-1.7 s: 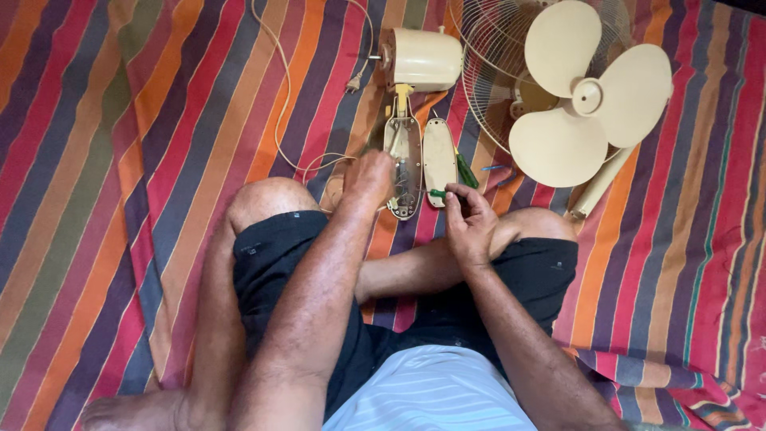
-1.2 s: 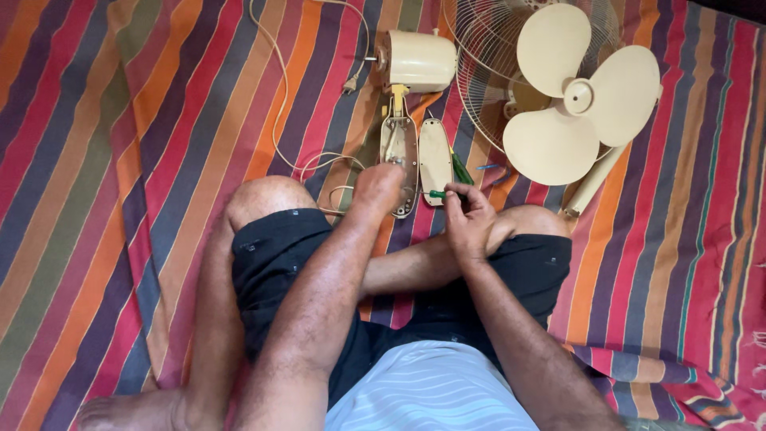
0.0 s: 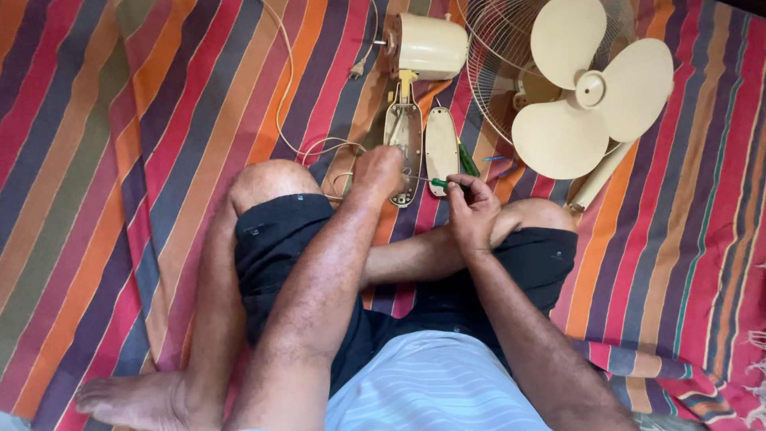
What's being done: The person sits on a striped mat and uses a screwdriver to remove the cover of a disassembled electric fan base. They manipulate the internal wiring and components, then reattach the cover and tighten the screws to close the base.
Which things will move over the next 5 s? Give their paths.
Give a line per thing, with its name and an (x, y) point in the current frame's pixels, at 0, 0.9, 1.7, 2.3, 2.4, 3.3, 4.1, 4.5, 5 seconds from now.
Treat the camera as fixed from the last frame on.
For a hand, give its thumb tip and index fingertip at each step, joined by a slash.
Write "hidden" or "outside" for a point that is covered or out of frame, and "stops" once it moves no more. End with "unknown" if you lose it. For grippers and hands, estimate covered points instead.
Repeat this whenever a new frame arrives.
small green-handled screwdriver: (436, 182) (423, 193) (431, 192) (440, 169) (440, 159) (426, 157) (435, 155) (431, 142) (426, 144)
left hand: (401, 180)/(396, 170) (384, 177)/(388, 173) (387, 181)/(392, 177) (388, 148)/(389, 132) (387, 147)/(396, 120) (389, 156)/(399, 132) stops
right hand: (452, 184)/(452, 178) (436, 196)/(434, 189) (442, 192)/(440, 185) (450, 178)/(452, 168) (450, 171)/(454, 160) (432, 171)/(433, 158) (443, 166)/(447, 154) (439, 152)/(443, 142) (433, 148)/(436, 141)

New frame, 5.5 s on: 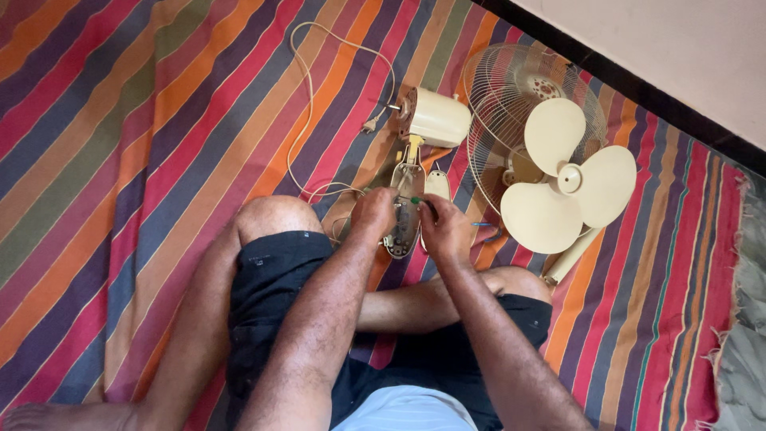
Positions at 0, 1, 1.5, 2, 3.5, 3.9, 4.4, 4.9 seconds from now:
small green-handled screwdriver: (414, 201) hidden hidden hidden (426, 225) (428, 232) (418, 234) (419, 232)
left hand: (385, 207)/(399, 193) (380, 210)/(389, 205) (380, 211)/(386, 207) (381, 211)/(391, 197) (388, 224)/(389, 218) (398, 233)/(393, 230) (404, 237)/(392, 215) (395, 218)/(389, 213)
right hand: (422, 204)/(428, 195) (401, 197)/(410, 189) (400, 191)/(410, 192) (432, 219)/(429, 215) (425, 235)/(421, 229) (413, 230)/(412, 227) stops

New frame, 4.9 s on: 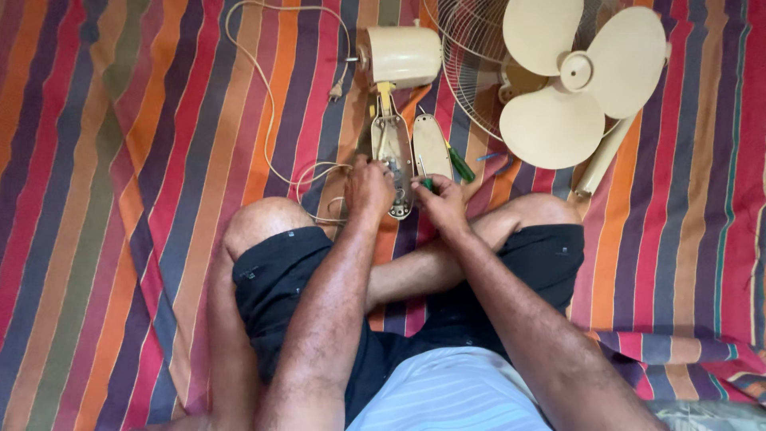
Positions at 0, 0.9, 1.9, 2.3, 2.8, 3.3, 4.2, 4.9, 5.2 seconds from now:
small green-handled screwdriver: (426, 181) (423, 183) (420, 184) (421, 185) (420, 187) (415, 190) (416, 190) (422, 184) (406, 185)
left hand: (391, 176)/(385, 172) (391, 185)/(384, 178) (389, 189)/(384, 182) (386, 186)/(386, 181) (391, 181)/(385, 174) (398, 181)/(393, 172) (393, 175)/(392, 171) (382, 177)/(386, 165) (375, 172)/(378, 160)
right hand: (415, 185)/(413, 183) (412, 187)/(410, 185) (411, 190)/(408, 186) (411, 190)/(408, 187) (409, 190)/(408, 189) (407, 196)/(409, 196) (406, 195)/(409, 195) (410, 186)/(411, 184) (397, 191)/(402, 175)

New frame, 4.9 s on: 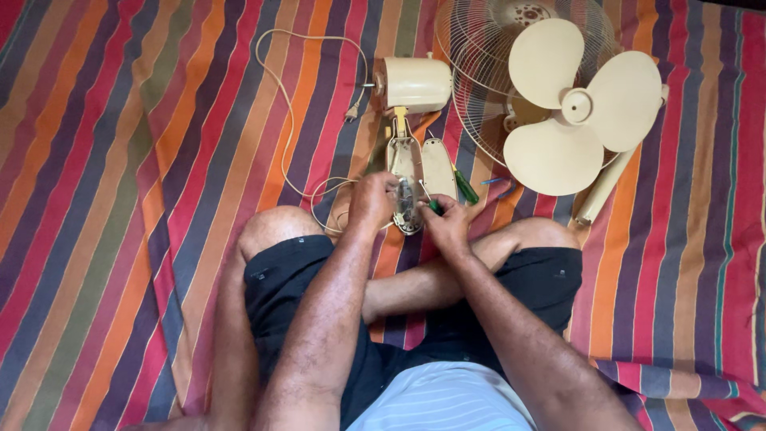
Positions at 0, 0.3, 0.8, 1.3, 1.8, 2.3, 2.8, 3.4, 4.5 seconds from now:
small green-handled screwdriver: (431, 202) (416, 203) (428, 198) (432, 198) (421, 199) (402, 175) (376, 165) (380, 171) hidden
cream oval base cover plate: (438, 176) (438, 176) (438, 176) (438, 176) (438, 176) (438, 176) (442, 180) (459, 163) (424, 156)
left hand: (393, 194)/(398, 183) (387, 189)/(390, 178) (388, 194)/(390, 183) (385, 196)/(395, 184) (418, 182)/(420, 177) (383, 149)/(387, 146) (352, 137)/(355, 136) (359, 137)/(365, 141) (408, 139)/(410, 142)
right hand: (419, 204)/(420, 202) (407, 208)/(412, 193) (415, 198)/(419, 197) (426, 199)/(424, 191) (416, 208)/(415, 197) (441, 199)/(439, 195) (453, 193)/(464, 184) (461, 186)/(462, 188) (441, 200)/(435, 195)

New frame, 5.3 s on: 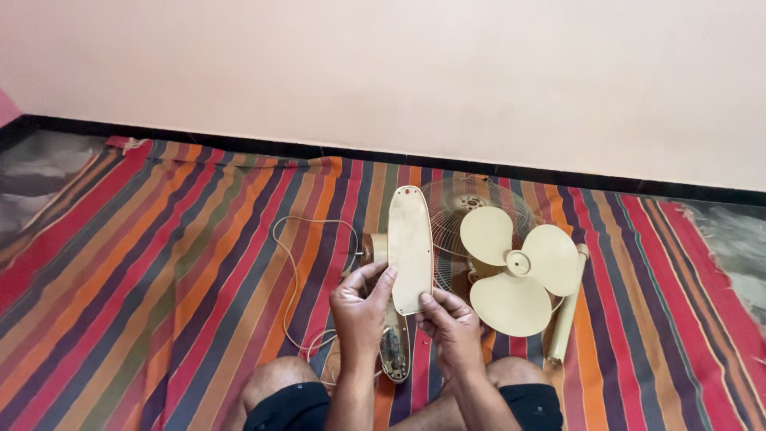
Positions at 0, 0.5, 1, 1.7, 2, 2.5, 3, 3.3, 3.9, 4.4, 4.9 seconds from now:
cream oval base cover plate: (409, 250) (418, 281) (440, 284) (417, 261) (428, 258) (423, 274) (419, 264) (416, 265) (418, 263) (441, 287) (403, 304)
left hand: (392, 271)/(390, 262) (384, 275)/(370, 264) (415, 289)/(416, 282) (397, 275)/(394, 269) (400, 281)/(396, 267) (394, 277)/(393, 268) (396, 271)/(386, 258) (397, 272)/(391, 259) (366, 265)/(350, 246) (415, 288)/(422, 290) (390, 301)/(390, 300)
right hand: (428, 298)/(424, 289) (456, 277)/(452, 264) (435, 233)/(434, 219) (447, 275)/(443, 261) (451, 263)/(450, 248) (447, 280)/(447, 256) (445, 276)/(450, 253) (442, 278)/(447, 255) (470, 257)/(467, 232) (427, 235)/(427, 213) (405, 309)/(422, 283)

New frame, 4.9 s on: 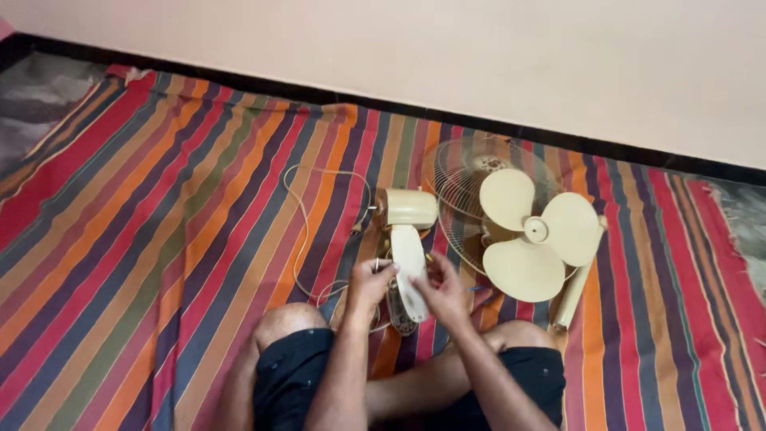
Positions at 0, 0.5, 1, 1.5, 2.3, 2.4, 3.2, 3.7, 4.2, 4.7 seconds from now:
cream oval base cover plate: (410, 271) (407, 277) (402, 277) (399, 277) stops
left hand: (398, 266)/(397, 265) (398, 279)/(393, 277) (393, 277)/(385, 271) (390, 276)/(383, 270) (389, 277)/(381, 269) (389, 277)/(382, 268) (386, 277)/(379, 269) (387, 278)/(383, 274) (387, 279)/(380, 270) (390, 283)/(381, 262)
right hand: (413, 275)/(432, 251) (394, 310)/(422, 277) (393, 306)/(417, 276) (391, 308)/(414, 276) (392, 308)/(413, 277) (391, 307)/(413, 277) (414, 302)/(414, 290) stops

